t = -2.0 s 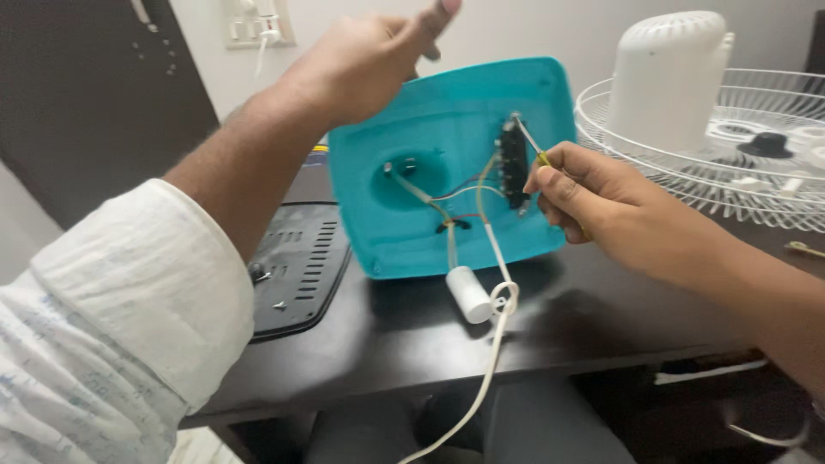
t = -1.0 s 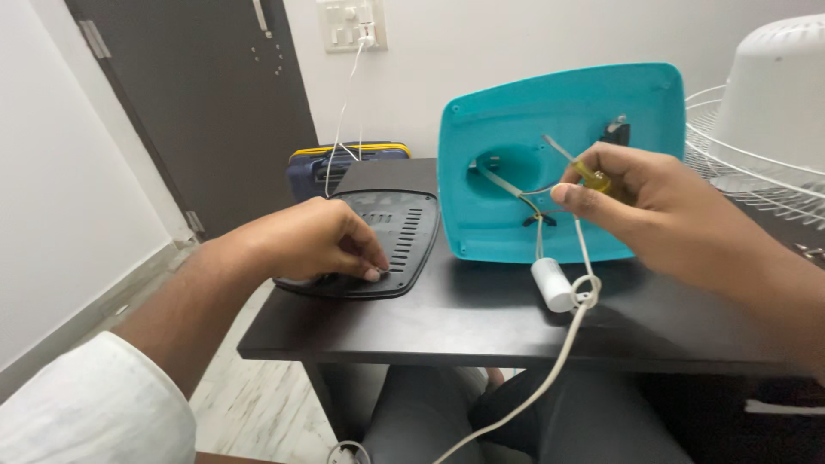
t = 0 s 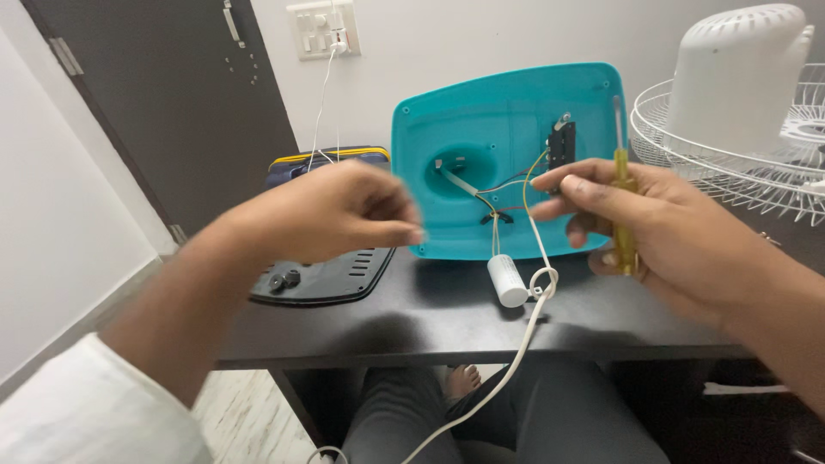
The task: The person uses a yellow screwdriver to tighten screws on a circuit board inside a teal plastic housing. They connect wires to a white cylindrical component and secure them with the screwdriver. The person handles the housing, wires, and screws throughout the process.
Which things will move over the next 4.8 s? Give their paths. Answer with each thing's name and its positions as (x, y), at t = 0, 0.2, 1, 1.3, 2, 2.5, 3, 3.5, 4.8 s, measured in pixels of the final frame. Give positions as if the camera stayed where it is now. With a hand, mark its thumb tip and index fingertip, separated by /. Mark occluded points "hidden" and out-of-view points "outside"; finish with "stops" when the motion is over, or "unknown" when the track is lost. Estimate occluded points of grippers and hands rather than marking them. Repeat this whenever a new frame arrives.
yellow screwdriver: (623, 191) (606, 206) (648, 203) (635, 206) (587, 137) (558, 122) (538, 132) (519, 147) (521, 149)
white power cord: (517, 358) (517, 358) (517, 358) (460, 355) (395, 278) (418, 276) (428, 286) (436, 288) (269, 188)
left hand: (414, 240)/(403, 241) (518, 222)/(514, 195) (559, 285)/(503, 251) (515, 306)/(518, 264) (467, 151)/(483, 137) (485, 151)/(471, 148) (486, 156)/(468, 154) (467, 171)/(452, 140) (225, 200)/(231, 200)
right hand: (576, 185)/(545, 195) (559, 190)/(522, 209) (595, 201)/(577, 199) (571, 214)/(553, 209) (526, 172)/(524, 157) (499, 150)/(501, 132) (508, 154)/(506, 145) (500, 152)/(511, 146) (507, 158)/(509, 148)

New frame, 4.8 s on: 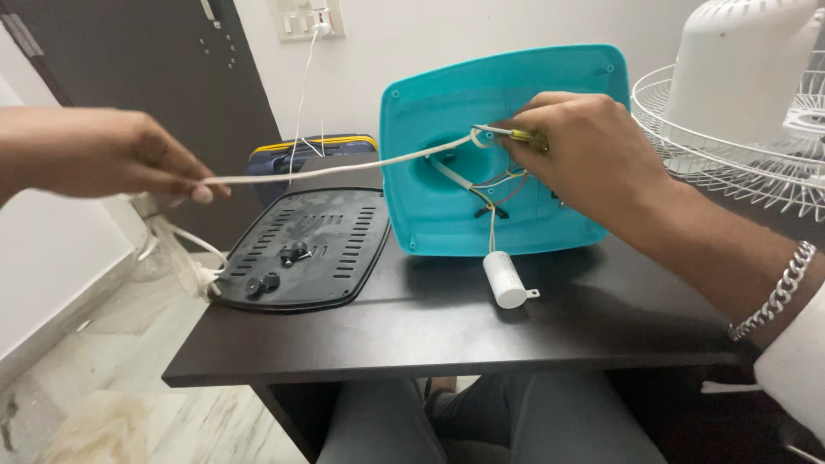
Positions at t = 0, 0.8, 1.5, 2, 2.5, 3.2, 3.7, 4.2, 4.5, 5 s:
yellow screwdriver: (521, 135) (526, 140) (526, 142) (524, 141) (526, 145) (525, 141) (528, 139) (554, 106) (541, 106) (537, 119)
white cylindrical capacitor: (504, 280) (504, 280) (504, 280) (504, 280) (506, 280) (447, 173) (462, 144) (463, 135) (455, 136) (455, 134)
white power cord: (245, 180) (328, 153) (352, 179) (434, 154) (345, 185) (329, 175) (314, 179) stops
left hand: (198, 194)/(206, 193) (311, 149)/(328, 125) (329, 168)/(357, 133) (403, 232)/(385, 223) (520, 319)/(520, 264) (481, 146)/(462, 192) (490, 139)/(462, 120) (478, 138)/(461, 112) (470, 140)/(457, 115) (466, 138)/(459, 117)
right hand: (505, 145)/(508, 133) (511, 150)/(507, 134) (511, 146)/(505, 134) (510, 148)/(500, 129) (509, 149)/(499, 131) (509, 146)/(501, 130) (509, 144)/(504, 130) (522, 111)/(520, 95) (508, 119)/(506, 118) (503, 135)/(499, 132)

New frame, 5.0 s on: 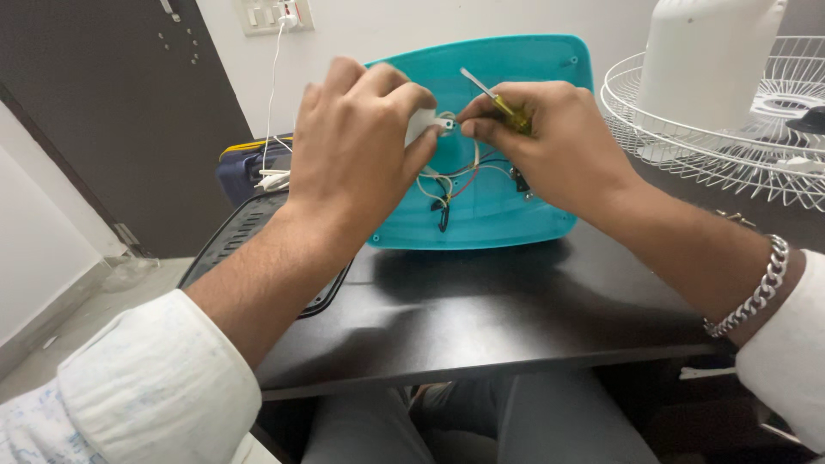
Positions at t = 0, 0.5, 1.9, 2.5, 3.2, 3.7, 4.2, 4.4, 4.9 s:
right hand: (472, 128)/(469, 125) (472, 125)/(467, 124) (462, 132)/(462, 121) (467, 131)/(467, 120) (470, 119)/(470, 106) stops

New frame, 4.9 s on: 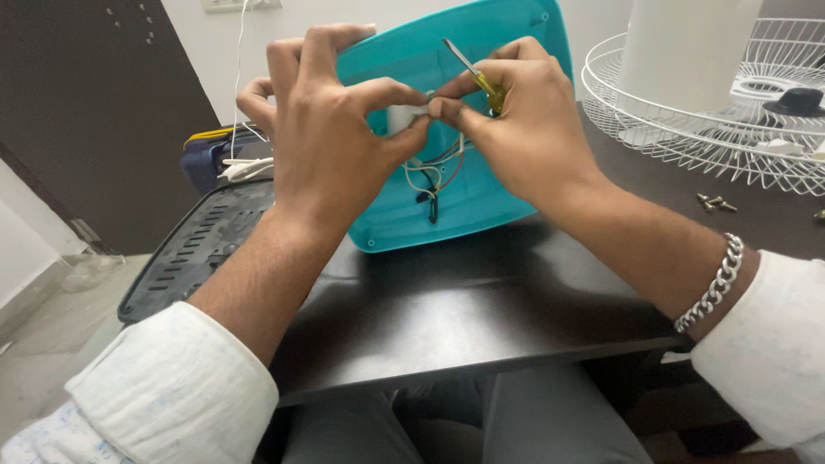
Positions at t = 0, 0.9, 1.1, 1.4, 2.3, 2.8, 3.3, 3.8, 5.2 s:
yellow screwdriver: (485, 84) (524, 55) (520, 71) (502, 106) (520, 85) (518, 106) (517, 91) (501, 104) (495, 108)
right hand: (435, 113)/(446, 95) (461, 76)/(502, 57) (511, 109)/(525, 81) (495, 138)/(489, 107) (523, 111)/(515, 74) (493, 114)/(504, 88) (501, 101)/(515, 75) (484, 114)/(497, 92) (461, 128)/(481, 93)

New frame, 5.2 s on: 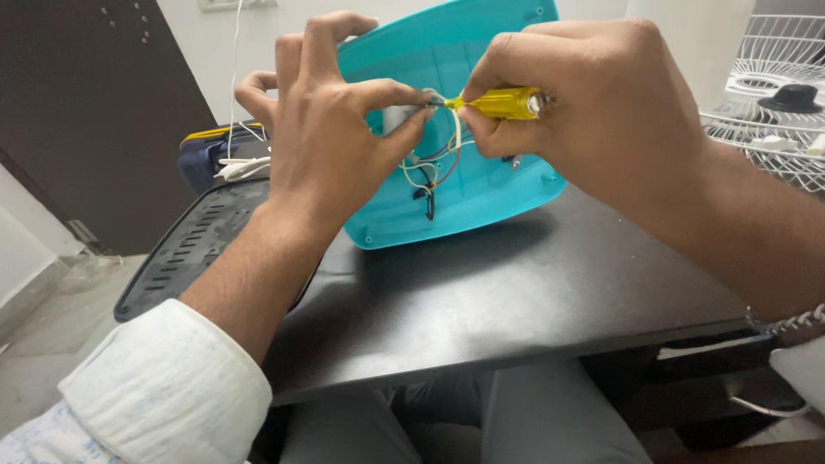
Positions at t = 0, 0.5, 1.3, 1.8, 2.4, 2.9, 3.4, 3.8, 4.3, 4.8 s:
yellow screwdriver: (492, 103) (466, 57) (468, 89) (463, 102) (458, 104) (458, 110) (468, 106) (503, 109) (479, 105) (482, 103)
left hand: (422, 121)/(416, 106) (432, 120)/(419, 109) (436, 126)/(426, 111) (436, 122)/(427, 100) (439, 121)/(424, 108) (429, 119)/(414, 102) (427, 120)/(413, 96) (409, 111)/(389, 9) (417, 119)/(397, 26) (426, 129)/(410, 40)
right hand: (458, 124)/(478, 88) (443, 91)/(459, 35) (477, 108)/(464, 68) (488, 98)/(468, 80) (475, 110)/(466, 93) (470, 114)/(465, 98) (470, 140)/(478, 89) (499, 124)/(491, 90) (497, 114)/(523, 141) (508, 85)/(512, 61)

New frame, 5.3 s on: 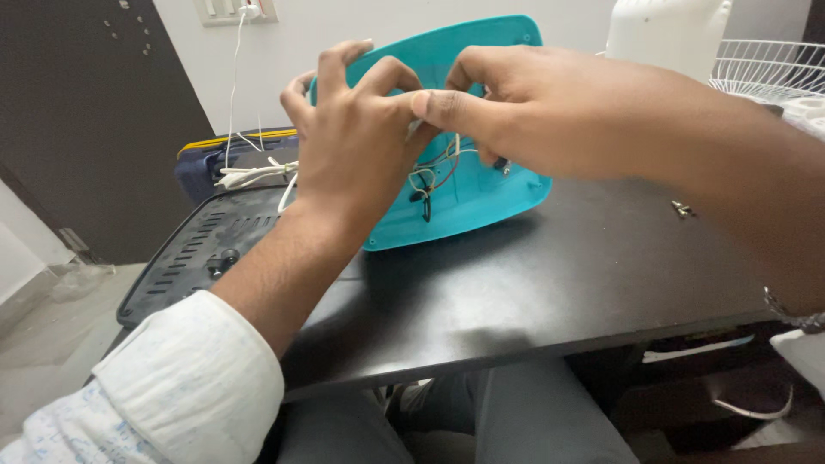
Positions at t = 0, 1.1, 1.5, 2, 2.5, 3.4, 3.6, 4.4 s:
yellow screwdriver: hidden hidden (469, 123) (470, 91) (469, 110) (471, 137) (472, 116) (513, 127)
white cylindrical capacitor: (412, 130) (413, 155) (403, 130) (401, 129) (412, 146) (413, 144) (414, 148) (392, 131)
left hand: (445, 122)/(427, 111) (425, 120)/(424, 119) (427, 126)/(422, 98) (437, 129)/(423, 106) (438, 129)/(434, 113) (435, 128)/(434, 117) (433, 124)/(434, 108) (419, 134)/(416, 120)
right hand: (422, 108)/(463, 118) (463, 149)/(449, 126) (484, 125)/(458, 116) (501, 93)/(473, 71) (472, 120)/(472, 98) (461, 169)/(491, 142) (464, 148)/(479, 104) (528, 151)/(525, 124)

